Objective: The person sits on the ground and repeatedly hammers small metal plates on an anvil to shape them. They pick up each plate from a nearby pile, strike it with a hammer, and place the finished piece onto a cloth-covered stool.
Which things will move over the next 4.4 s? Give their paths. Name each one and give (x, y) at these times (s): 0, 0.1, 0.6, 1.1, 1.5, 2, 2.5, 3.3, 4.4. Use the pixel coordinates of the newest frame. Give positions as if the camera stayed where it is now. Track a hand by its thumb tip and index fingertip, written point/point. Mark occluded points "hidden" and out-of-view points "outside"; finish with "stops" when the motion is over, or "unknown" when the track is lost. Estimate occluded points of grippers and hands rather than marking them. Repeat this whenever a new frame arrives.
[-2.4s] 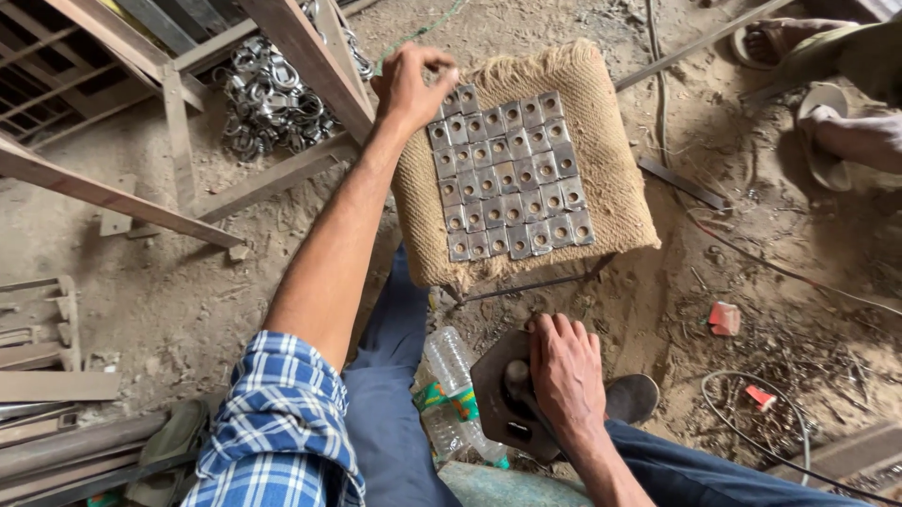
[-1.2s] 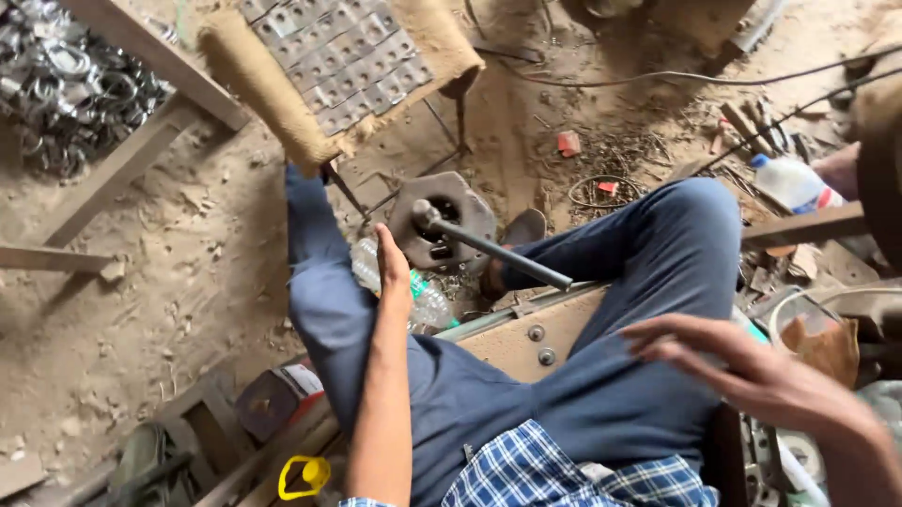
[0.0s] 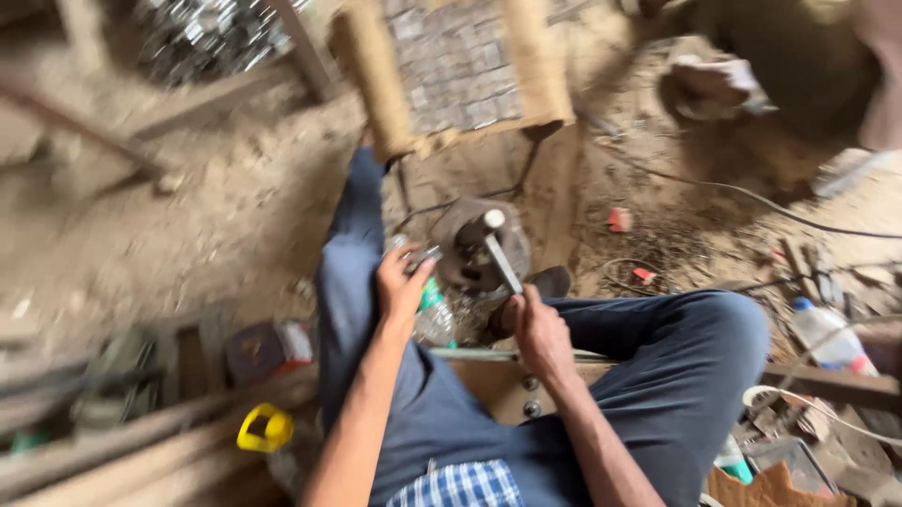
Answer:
ball-peen hammer: (503, 265) (505, 265) (505, 270) (492, 270) (521, 261) (483, 274) (506, 263) (518, 263) (524, 247)
small metal plate with hole: (426, 256) (429, 252) (442, 247) (441, 248) (443, 244) (439, 246) (444, 239) (444, 240) (426, 228)
left hand: (430, 262)/(421, 245) (433, 258)/(427, 246) (434, 246)/(434, 244) (436, 243)/(435, 248) (434, 243)/(435, 246) (434, 241)/(435, 247) (436, 237)/(435, 241) (437, 236)/(436, 241) (415, 225)/(416, 231)
right hand: (518, 297)/(521, 292) (514, 298)/(519, 295) (517, 301)/(526, 296) (505, 301)/(521, 305) (527, 294)/(535, 296) (495, 307)/(512, 307) (508, 297)/(519, 310) (518, 296)/(527, 311) (531, 284)/(537, 291)

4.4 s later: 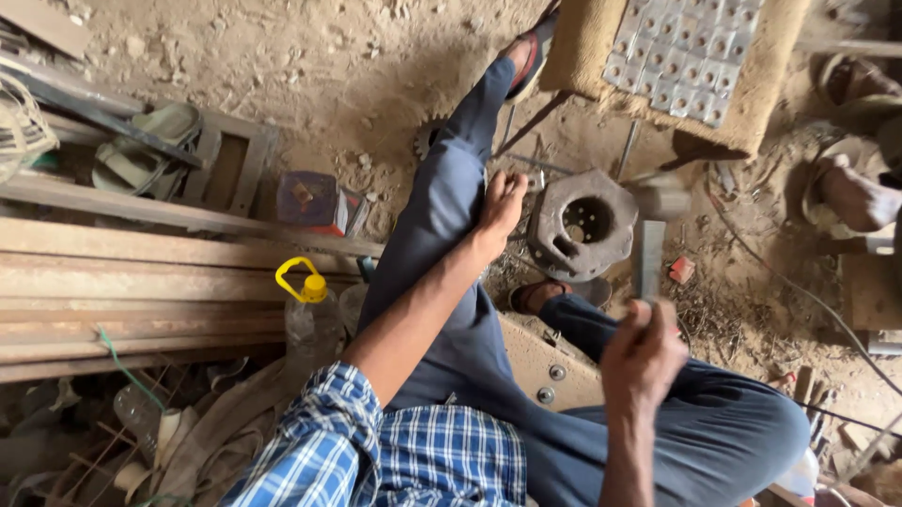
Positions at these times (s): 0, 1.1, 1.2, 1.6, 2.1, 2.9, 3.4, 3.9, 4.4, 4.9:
ball-peen hammer: (648, 261) (591, 299) (591, 300) (589, 294) (585, 293) (608, 263) (649, 260) (616, 256) (567, 261) (584, 260)
small metal plate with hole: (533, 180) (559, 200) (561, 201) (554, 182) (561, 207) (562, 209) (563, 208) (561, 207) (554, 207) (545, 206)
left hand: (526, 172)/(518, 176) (556, 187)/(560, 194) (558, 187)/(567, 193) (555, 182)/(548, 181) (573, 212)/(568, 205) (572, 207)/(558, 179) (571, 205)/(556, 180) (568, 207)/(553, 191) (579, 206)/(552, 187) (562, 211)/(545, 189)
right hand: (641, 300)/(630, 306) (582, 342)/(588, 360) (586, 345)/(590, 360) (578, 337)/(580, 346) (575, 330)/(574, 343) (600, 306)/(589, 323) (634, 307)/(615, 328) (609, 305)/(599, 321) (567, 302)/(573, 317) (582, 305)/(583, 316)

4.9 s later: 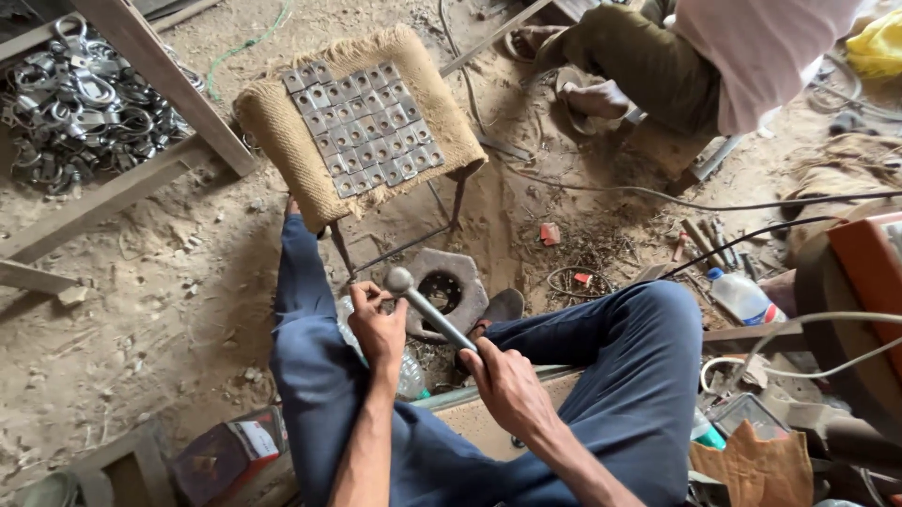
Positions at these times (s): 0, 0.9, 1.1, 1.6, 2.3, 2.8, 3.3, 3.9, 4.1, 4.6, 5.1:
ball-peen hammer: (440, 323) (464, 327) (465, 326) (463, 324) (462, 325) (463, 326) (462, 325) (454, 301) (451, 303) (448, 310) (454, 295)
small metal plate with hole: (390, 303) (386, 297) (368, 292) (360, 291) (365, 293) (381, 297) (396, 296) stops
left hand: (406, 295)/(378, 292) (401, 286)/(393, 282) (377, 285)/(372, 280) (374, 292)/(361, 279) (379, 290)/(364, 279) (397, 290)/(388, 287) (405, 293)/(377, 278) (407, 285)/(380, 274) stops
right hand: (465, 356)/(478, 360) (482, 354)/(492, 368) (483, 352)/(488, 368) (482, 349)/(487, 369) (483, 349)/(486, 369) (481, 355)/(483, 354) (481, 351)/(490, 362) (471, 335)/(483, 347) (476, 331)/(487, 342) (474, 337)/(487, 345) (481, 329)/(489, 350)

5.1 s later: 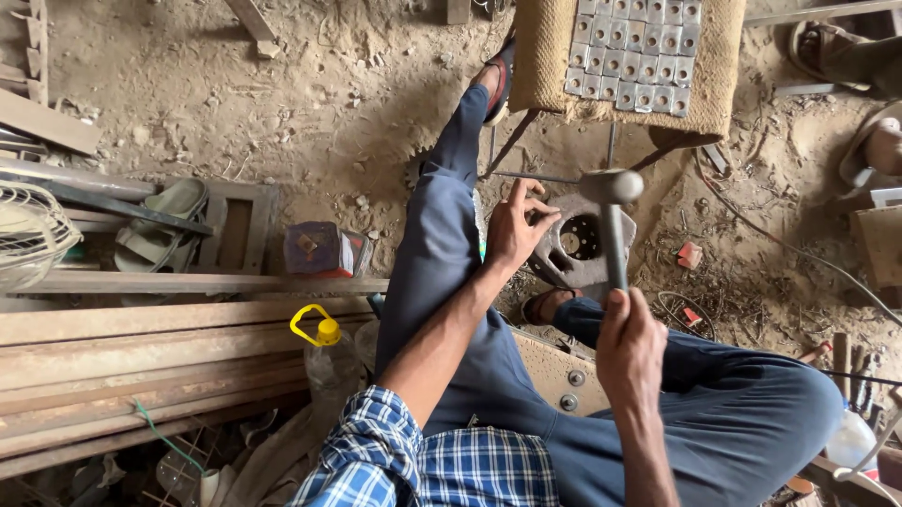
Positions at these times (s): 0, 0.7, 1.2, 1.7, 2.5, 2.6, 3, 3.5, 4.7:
ball-peen hammer: (613, 249) (592, 254) (589, 249) (603, 248) (590, 285) (589, 285) (610, 270) (596, 258) (604, 253)
left hand: (557, 211)/(538, 188) (557, 212)/(539, 186) (560, 211)/(538, 183) (559, 213)/(539, 186) (556, 219)/(554, 210) stops
right hand: (620, 295)/(608, 318) (603, 293)/(599, 304) (605, 287)/(601, 306) (616, 286)/(608, 304) (597, 317)/(594, 336) (597, 317)/(594, 338) (612, 304)/(601, 326) (606, 289)/(597, 310) (603, 287)/(593, 306)

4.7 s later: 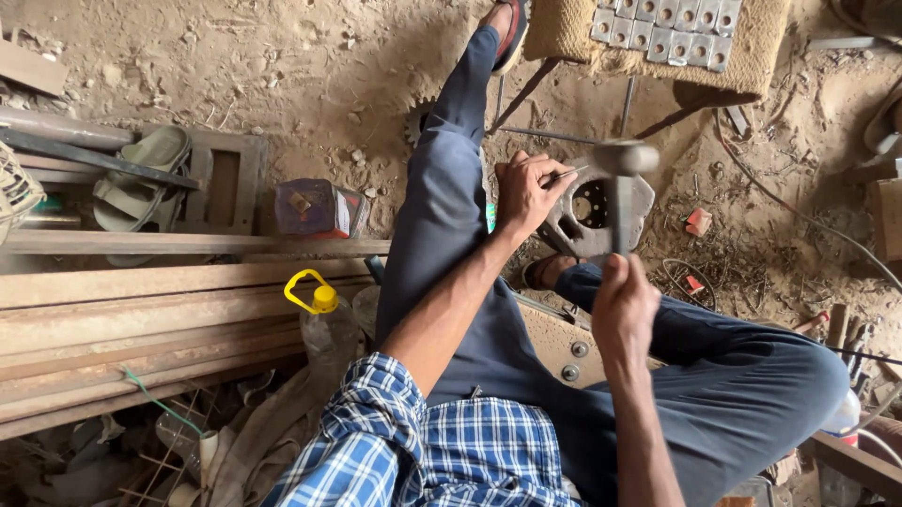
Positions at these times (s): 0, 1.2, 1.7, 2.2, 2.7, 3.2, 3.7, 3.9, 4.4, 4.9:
ball-peen hammer: (620, 220) (601, 220) (617, 218) (632, 213) (644, 214) (648, 206) (644, 207) (619, 206) (620, 207) (611, 212)
right hand: (617, 257)/(603, 275) (612, 256)/(599, 277) (616, 261)/(609, 281) (630, 258)/(619, 274) (644, 260)/(628, 280) (639, 250)/(624, 271) (639, 250)/(625, 270) (626, 243)/(613, 268) stops

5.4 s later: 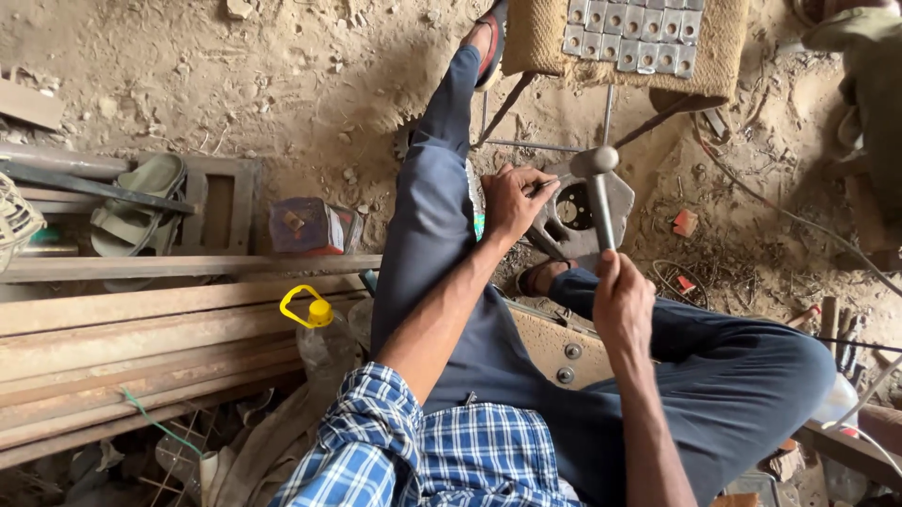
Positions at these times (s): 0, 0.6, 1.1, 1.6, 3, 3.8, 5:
ball-peen hammer: (600, 217) (592, 250) (591, 247) (592, 248) (601, 217) (628, 212) (610, 219)
left hand: (559, 185)/(553, 183) (546, 185)/(541, 185) (552, 183)/(545, 171) (550, 185)/(537, 161) stops
right hand: (612, 252)/(598, 274) (601, 279)/(590, 299) (601, 283)/(592, 291) (601, 278)/(590, 296) (613, 254)/(602, 278) (629, 260)/(617, 283) (611, 259)/(606, 279)

